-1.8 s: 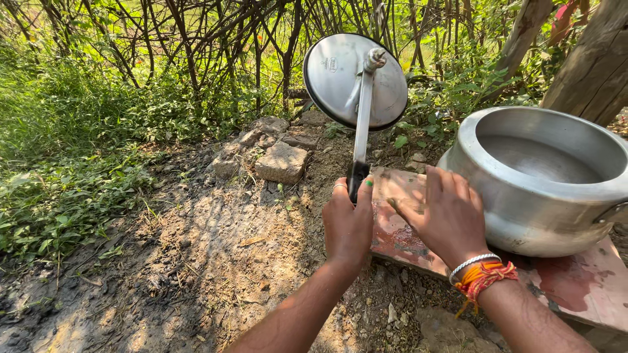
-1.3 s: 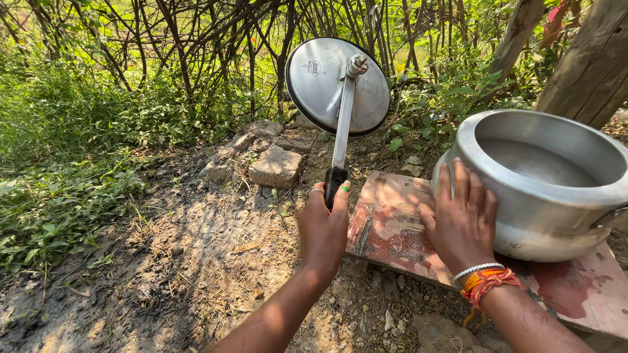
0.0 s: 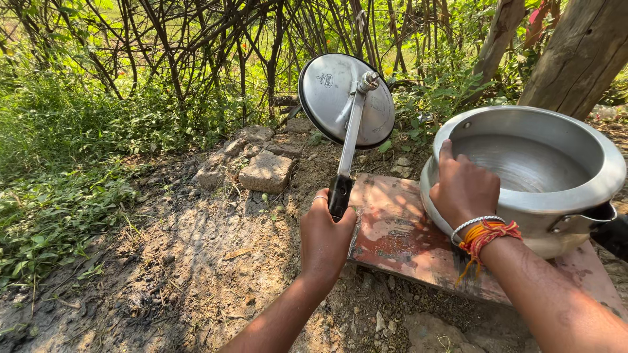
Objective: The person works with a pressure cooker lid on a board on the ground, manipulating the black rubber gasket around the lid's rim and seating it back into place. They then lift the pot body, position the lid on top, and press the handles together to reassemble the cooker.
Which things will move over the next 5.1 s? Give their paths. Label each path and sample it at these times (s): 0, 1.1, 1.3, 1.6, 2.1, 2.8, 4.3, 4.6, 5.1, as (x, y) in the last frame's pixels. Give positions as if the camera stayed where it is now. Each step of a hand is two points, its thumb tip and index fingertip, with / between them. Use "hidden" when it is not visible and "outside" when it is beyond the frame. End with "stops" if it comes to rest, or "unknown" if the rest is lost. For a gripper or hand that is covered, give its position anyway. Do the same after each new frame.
steel pressure cooker lid with black gasket and handle: (348, 106) (329, 104) (337, 103) (339, 102) (362, 103) (378, 106) (387, 113) (379, 104) (336, 101)
aluminium pressure cooker pot with black handle: (520, 180) (446, 176) (442, 176) (434, 177) (434, 177) (444, 179) (420, 168) (423, 164) (444, 113)
left hand: (349, 212)/(343, 206) (342, 205)/(335, 204) (347, 206)/(337, 205) (344, 207)/(337, 206) (359, 213)/(350, 210) (381, 218)/(368, 209) (386, 222)/(375, 213) (381, 215)/(369, 207) (351, 213)/(342, 212)
right hand: (445, 182)/(448, 142) (381, 179)/(395, 149) (379, 176)/(404, 166) (406, 174)/(450, 152) (438, 195)/(509, 156) (463, 211)/(490, 200) (438, 203)/(434, 211) (436, 211)/(423, 210) (436, 225)/(449, 199)

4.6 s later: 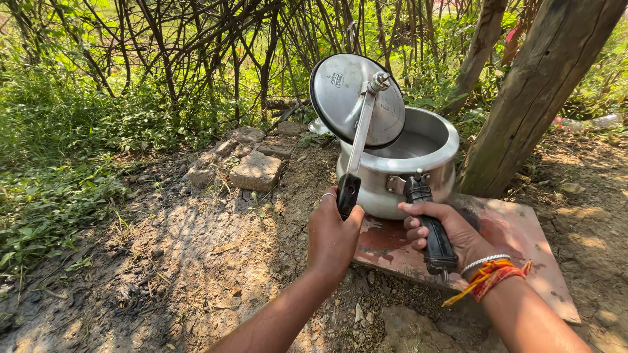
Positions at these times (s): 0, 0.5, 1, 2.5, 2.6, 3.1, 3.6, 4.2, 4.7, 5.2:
steel pressure cooker lid with black gasket and handle: (359, 106) (321, 102) (274, 125) (278, 104) (278, 103) (286, 107) (282, 101) (263, 89) (251, 99) (264, 116)
aluminium pressure cooker pot with black handle: (399, 163) (420, 117) (378, 139) (383, 133) (379, 141) (371, 156) (371, 154) (362, 144) (369, 154) (380, 159)
left hand: (359, 207)/(349, 200) (332, 205)/(324, 204) (311, 211)/(295, 202) (316, 200)/(299, 191) (316, 201)/(301, 192) (321, 201)/(303, 191) (315, 199)/(303, 192) (314, 186)/(299, 183) (306, 183)/(295, 184) (307, 197)/(301, 198)
right hand: (410, 206)/(400, 205) (412, 220)/(425, 197) (455, 220)/(466, 192) (392, 219)/(402, 215) (394, 218)/(399, 217) (401, 200)/(410, 218) (418, 186)/(440, 218) (420, 197)/(411, 215) (394, 260)/(398, 259) (380, 265)/(379, 264)

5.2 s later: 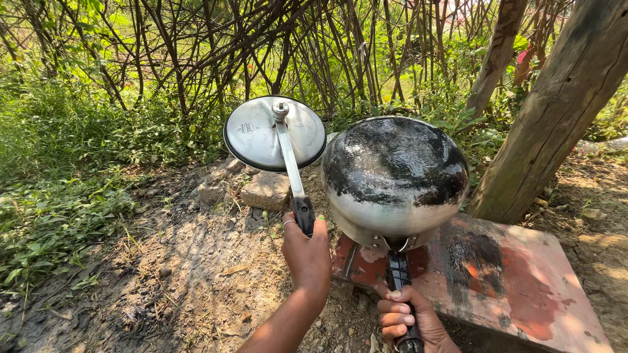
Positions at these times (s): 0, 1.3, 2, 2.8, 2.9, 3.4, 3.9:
steel pressure cooker lid with black gasket and handle: (277, 137) (246, 119) (277, 123) (284, 163) (281, 174) (268, 193) (273, 214)
aluminium pressure cooker pot with black handle: (394, 182) (432, 174) (396, 175) (396, 174) (393, 174) (396, 172) (397, 181)
left hand: (319, 222)/(313, 221) (299, 225)/(281, 214) (268, 237)/(262, 207) (284, 233)/(291, 257) (290, 242)/(296, 262) (308, 254)/(277, 258) (302, 254)/(315, 271)
right hand: (394, 294)/(393, 293) (422, 276)/(427, 280) (414, 247)/(434, 252) (409, 217)/(403, 254) (407, 217)/(403, 254) (396, 228)/(392, 250) (412, 244)/(402, 263)

